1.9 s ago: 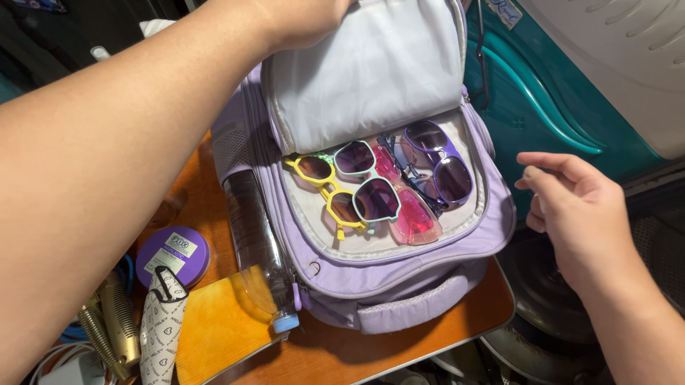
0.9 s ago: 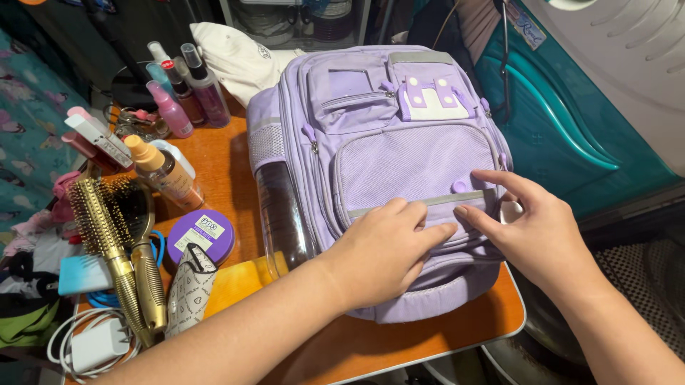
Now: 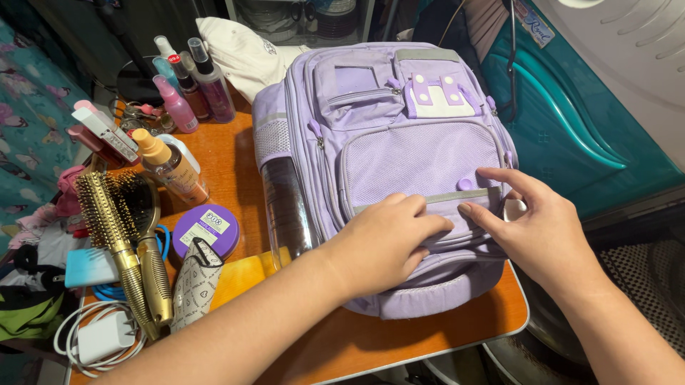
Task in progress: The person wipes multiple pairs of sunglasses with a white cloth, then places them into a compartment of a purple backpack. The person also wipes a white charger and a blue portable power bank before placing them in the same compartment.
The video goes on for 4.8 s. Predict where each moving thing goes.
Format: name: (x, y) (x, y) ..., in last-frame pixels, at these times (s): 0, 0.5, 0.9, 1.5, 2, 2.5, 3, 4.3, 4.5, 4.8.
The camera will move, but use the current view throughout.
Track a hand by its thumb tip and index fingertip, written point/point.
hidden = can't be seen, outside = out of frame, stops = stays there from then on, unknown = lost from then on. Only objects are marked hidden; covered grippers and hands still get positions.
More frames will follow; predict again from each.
small white cloth: (515, 211) (503, 178) (381, 160) (315, 165) (337, 161) (384, 172) (489, 157) (547, 166) (545, 160) (406, 217)
left hand: (422, 255)/(448, 229) (409, 207)/(419, 194) (323, 190)/(330, 176) (270, 189)/(275, 179) (277, 195)/(285, 184) (279, 183)/(302, 178) (355, 181)/(366, 150) (349, 174)/(352, 134) (311, 144)/(325, 110) (311, 143)/(309, 132)
right hand: (464, 212)/(479, 175) (460, 185)/(463, 164) (350, 168)/(343, 158) (282, 171)/(278, 165) (303, 163)/(299, 158) (350, 172)/(349, 170) (456, 148)/(454, 145) (516, 177)/(516, 160) (485, 181)/(492, 136) (377, 244)/(376, 196)

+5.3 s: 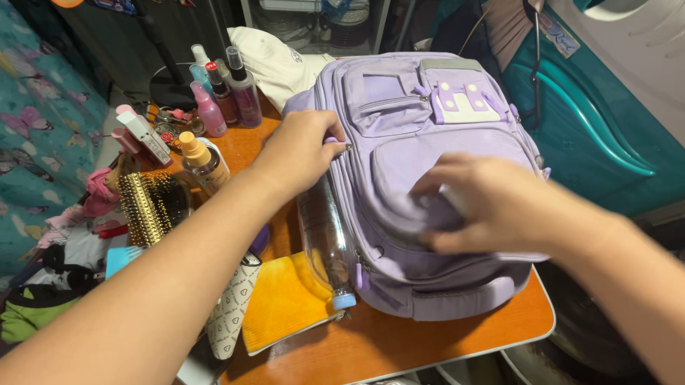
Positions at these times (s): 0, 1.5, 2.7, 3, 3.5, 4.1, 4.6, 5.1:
purple backpack: (420, 176) (429, 173) (423, 172) (418, 171) (419, 177) (428, 172) (436, 167) (431, 165)
small white cloth: (455, 200) (482, 46) hidden hidden hidden (569, 268) (621, 188) (551, 114)
left hand: (344, 146)/(339, 138) (341, 141)/(334, 137) (347, 223)/(337, 216) (358, 225)/(345, 218) (363, 186)/(378, 162) (353, 197)/(385, 158) stops
right hand: (443, 236)/(430, 189) (451, 61)/(456, 56) (358, 203)/(377, 224) (356, 203)/(368, 232) (359, 215)/(383, 231) (520, 256)/(540, 260) (582, 170)/(604, 165) (520, 120)/(527, 107)

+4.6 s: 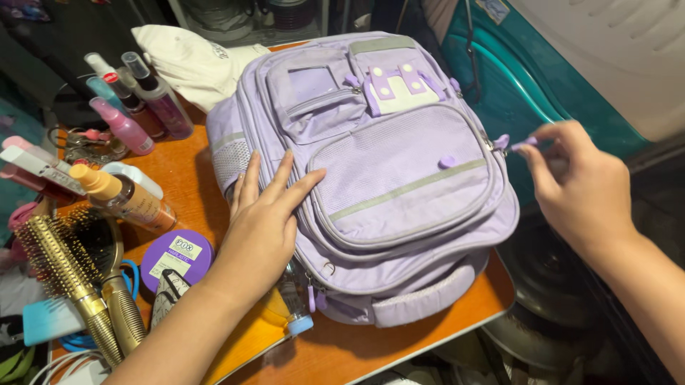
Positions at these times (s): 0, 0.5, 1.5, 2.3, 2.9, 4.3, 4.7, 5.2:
purple backpack: (369, 171) (367, 169) (361, 172) (355, 171) (357, 178) (373, 174) (369, 175) (356, 172)
small white cloth: (558, 166) (485, 93) (526, 156) (511, 234) (389, 261) (507, 135) (489, 110) (325, 180)
left hand: (288, 216)/(321, 173) (286, 214)/(317, 173) (471, 192)/(469, 137) (425, 161)/(440, 135) (349, 283)/(346, 242) (338, 136)/(328, 154) (337, 145)/(333, 158) (35, 246)/(44, 230)
right hand: (520, 151)/(540, 143) (455, 102)/(461, 87) (490, 170)/(492, 153) (469, 231)/(486, 231) (348, 271)/(373, 275) (481, 107)/(470, 113) (475, 66)/(460, 105) (234, 167)/(237, 175)

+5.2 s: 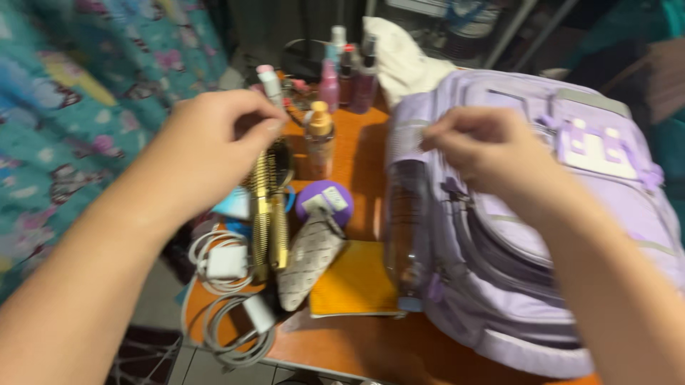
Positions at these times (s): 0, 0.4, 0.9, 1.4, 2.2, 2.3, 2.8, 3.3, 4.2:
white charger with coiled white cable: (225, 262) (225, 262) (212, 255) (214, 267) (239, 204) (296, 166) (456, 155) (462, 142) (456, 139)
small white cloth: (492, 187) (321, 177) (319, 185) (328, 191) (355, 190) (387, 189) (503, 216) (512, 202) (526, 200)
left hand: (279, 132)/(281, 124) (218, 247)/(194, 210) (228, 276)/(205, 233) (237, 285)/(223, 251) (270, 208)/(269, 211) (328, 167)/(325, 179) (466, 127)/(473, 158) (462, 120)/(476, 148) (458, 129)/(464, 150)
right hand: (434, 139)/(425, 148) (278, 177)/(293, 197) (284, 187)/(296, 209) (293, 194)/(303, 214) (332, 140)/(307, 163) (372, 121)/(334, 156) (480, 152)/(454, 179) (490, 145)/(473, 164) (509, 146)/(484, 157)

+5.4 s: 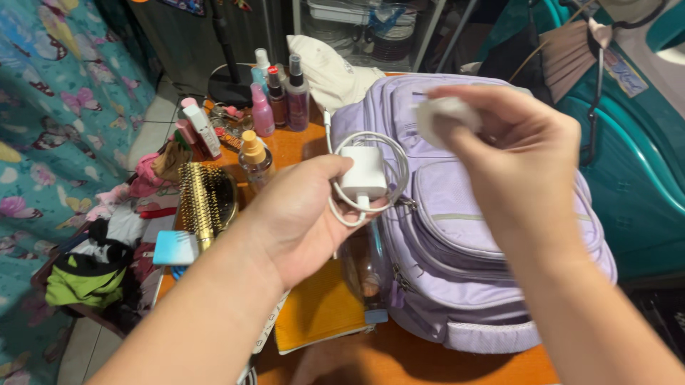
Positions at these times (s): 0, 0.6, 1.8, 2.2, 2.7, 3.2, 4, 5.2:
white charger with coiled white cable: (364, 174) (374, 158) (358, 166) (355, 160) (368, 153) (357, 155) (383, 175) (390, 185)
small white cloth: (446, 120) (372, 171) (388, 168) (384, 167) (390, 159) (376, 199) hidden hidden
left hand: (348, 159)/(379, 159) (359, 147)/(393, 139) (357, 136)/(364, 137) (329, 132)/(370, 129) (337, 125)/(371, 127) (329, 122)/(361, 124) (300, 105)/(404, 136) (361, 145)/(398, 149)
right hand: (440, 144)/(433, 110) (398, 176)/(359, 132) (406, 177)/(394, 142) (397, 173)/(373, 143) (386, 175)/(367, 146) (392, 200)/(370, 177) (422, 197)/(374, 156) (428, 211)/(380, 173)

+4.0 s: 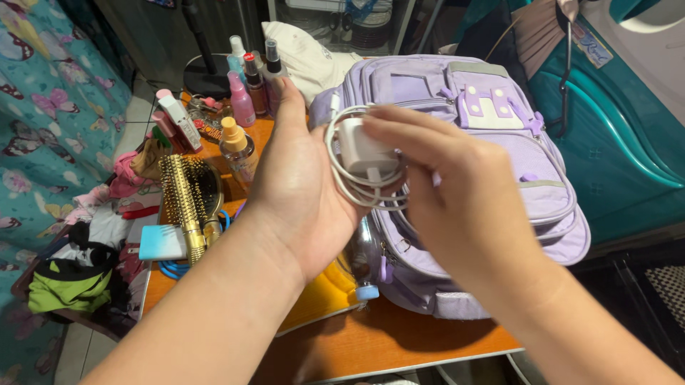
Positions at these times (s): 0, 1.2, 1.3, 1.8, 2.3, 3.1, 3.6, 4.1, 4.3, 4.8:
white charger with coiled white cable: (366, 150) (374, 161) (365, 144) (394, 148) (477, 157) (524, 224) (502, 232) (617, 217) (613, 219) (589, 213)
small white cloth: hidden hidden hidden (462, 184) (543, 170) (591, 209) (574, 227) (675, 269) (672, 268) (649, 258)
left hand: (278, 82)/(385, 109) (343, 122)/(380, 124) (334, 121)/(368, 124) (362, 110)/(398, 115) (454, 112)/(488, 122) (539, 193)/(505, 227) (532, 208)/(473, 211) (464, 247)/(473, 183) (455, 185)/(460, 163) (454, 95)/(441, 102)
right hand: (405, 166)/(356, 127) (412, 179)/(362, 143) (412, 203)/(359, 175) (439, 133)/(421, 177) (483, 158)/(484, 184) (516, 239)/(503, 176) (521, 230)/(509, 227) (658, 216)/(624, 247) (654, 218)/(622, 252) (629, 208)/(619, 250)

